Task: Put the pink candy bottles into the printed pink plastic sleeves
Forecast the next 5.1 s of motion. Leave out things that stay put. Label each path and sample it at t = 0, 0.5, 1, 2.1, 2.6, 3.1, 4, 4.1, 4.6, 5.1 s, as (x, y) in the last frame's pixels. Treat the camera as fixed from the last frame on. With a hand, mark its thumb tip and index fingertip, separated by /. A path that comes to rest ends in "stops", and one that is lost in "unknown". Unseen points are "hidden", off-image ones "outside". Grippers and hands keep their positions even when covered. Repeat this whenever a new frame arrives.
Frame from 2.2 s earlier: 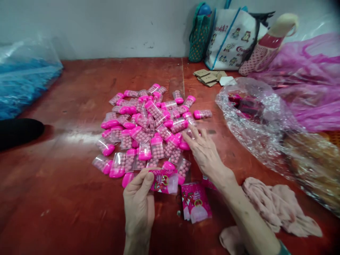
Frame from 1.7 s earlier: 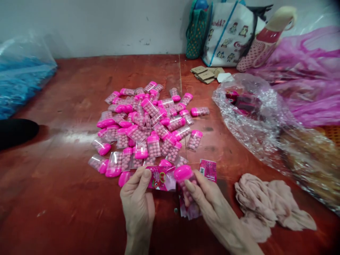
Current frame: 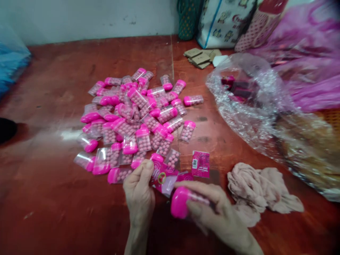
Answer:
pink-capped candy bottle: (189, 203) (192, 210) (195, 217) (187, 206) (189, 202) (208, 193) (203, 189) (202, 188) (208, 184) (208, 159)
printed pink plastic sleeve: (164, 178) (168, 177) (174, 176) (178, 177) (177, 171) (179, 178) (178, 173) (174, 149) (176, 155) (176, 155)

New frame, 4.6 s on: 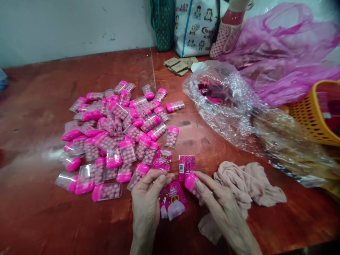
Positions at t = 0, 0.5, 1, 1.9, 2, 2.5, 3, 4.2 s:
pink-capped candy bottle: (195, 187) (192, 162) (168, 152) (194, 167) (192, 169) (196, 176) (198, 176) (190, 192)
printed pink plastic sleeve: (162, 161) (162, 161) (156, 169) (168, 178) (166, 178) (169, 178) stops
left hand: (166, 175)/(164, 173) (162, 177)/(161, 178) (159, 174)/(152, 165) (155, 179)/(163, 166) (168, 177)/(167, 169) (170, 172)/(168, 172) (167, 173)/(164, 175) (167, 170)/(170, 166)
right hand: (197, 183)/(191, 174) (185, 169)/(187, 164) (168, 157)/(169, 154) (175, 167)/(182, 165) (175, 168)/(182, 165) (178, 179)/(186, 176) (180, 176)/(188, 176) (181, 191)/(177, 176)

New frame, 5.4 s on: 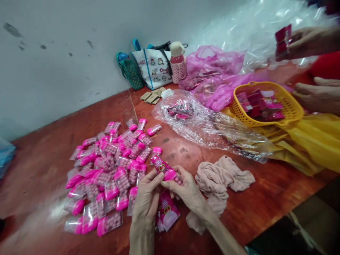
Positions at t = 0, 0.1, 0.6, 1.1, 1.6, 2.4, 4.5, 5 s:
pink-capped candy bottle: (174, 178) (177, 178) (177, 178) (178, 179) (175, 178) hidden (185, 178) (186, 189)
printed pink plastic sleeve: (160, 165) (163, 166) (166, 163) (167, 164) (161, 167) hidden (189, 163) (182, 164)
left hand: (167, 174)/(162, 172) (169, 175)/(165, 170) (174, 175)/(172, 170) (173, 173)/(172, 172) (170, 172)/(171, 170) unknown
right hand: (163, 182)/(168, 177) (166, 183)/(170, 178) (167, 183)/(174, 166) (168, 185)/(178, 163) (175, 183)/(172, 183) unknown

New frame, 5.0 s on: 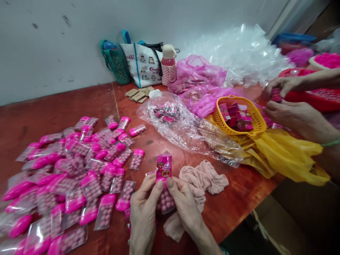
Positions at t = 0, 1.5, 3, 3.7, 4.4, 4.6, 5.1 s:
pink-capped candy bottle: (166, 197) (147, 191) hidden hidden hidden hidden hidden
printed pink plastic sleeve: (164, 169) (135, 174) hidden hidden hidden hidden hidden
stack of printed pink sleeves: (135, 221) (135, 221) (135, 221) (135, 221) (132, 229) stops
left hand: (162, 184)/(162, 180) (146, 186)/(147, 192) unknown
right hand: (167, 178)/(160, 189) (152, 198)/(150, 202) (182, 189)/(184, 180) (188, 183)/(189, 186) (146, 221)/(156, 222) (143, 219)/(149, 222) (147, 215)/(145, 215)

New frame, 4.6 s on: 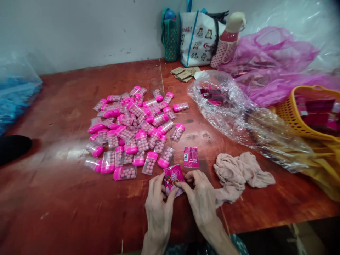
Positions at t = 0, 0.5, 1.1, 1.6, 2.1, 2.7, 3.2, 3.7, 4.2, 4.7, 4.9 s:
printed pink plastic sleeve: (191, 157) (191, 157) (187, 156) (172, 177) (178, 174) (187, 169) (191, 167) (197, 166) (189, 168) (188, 176) (185, 176)
printed pink plastic sleeve: hidden hidden (176, 175) (164, 169) (171, 169) (172, 175) (173, 171) hidden hidden hidden hidden
stack of printed pink sleeves: (174, 179) (174, 178) (181, 184) stops
left hand: (172, 187)/(165, 174) (174, 183)/(166, 172) (171, 180)/(168, 173) (171, 166)/(171, 158) (174, 168)/(176, 161) (170, 168)/(166, 163) (168, 167)/(167, 170) (183, 177)/(189, 180) (189, 168)/(190, 167) (191, 177)/(191, 173) (186, 169)/(185, 172)
right hand: (181, 178)/(185, 182) (187, 175)/(182, 175) (199, 167)/(193, 161) (179, 188)/(173, 178) (180, 167)/(182, 175) (193, 162)/(189, 172) (196, 159)/(192, 162) (201, 160)/(201, 158) (197, 164)/(197, 163) (194, 167)/(193, 173) (191, 167)/(190, 176)

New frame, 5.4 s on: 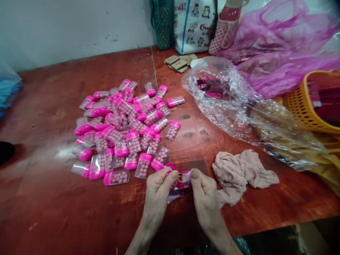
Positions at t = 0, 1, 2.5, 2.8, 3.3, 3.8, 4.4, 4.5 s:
printed pink plastic sleeve: (181, 181) (172, 183) (155, 193) (152, 196) (135, 188) (136, 184) (149, 188) (150, 187)
pink-capped candy bottle: (160, 158) (160, 158) (160, 158) (160, 158) (158, 161) (166, 169) (172, 182) (173, 182)
left hand: (176, 171)/(178, 183) (165, 176)/(171, 178) (154, 184)/(155, 181) (155, 193)/(158, 192) (135, 186)/(134, 182) (135, 183)/(133, 177) (150, 182)/(150, 177) (151, 181)/(151, 176)
right hand: (191, 170)/(190, 186) (182, 175)/(179, 181) (159, 192)/(161, 183) (162, 185)/(160, 199) (158, 162)/(157, 155) (161, 168)/(170, 169) (165, 190)/(161, 178) (166, 190)/(161, 177)

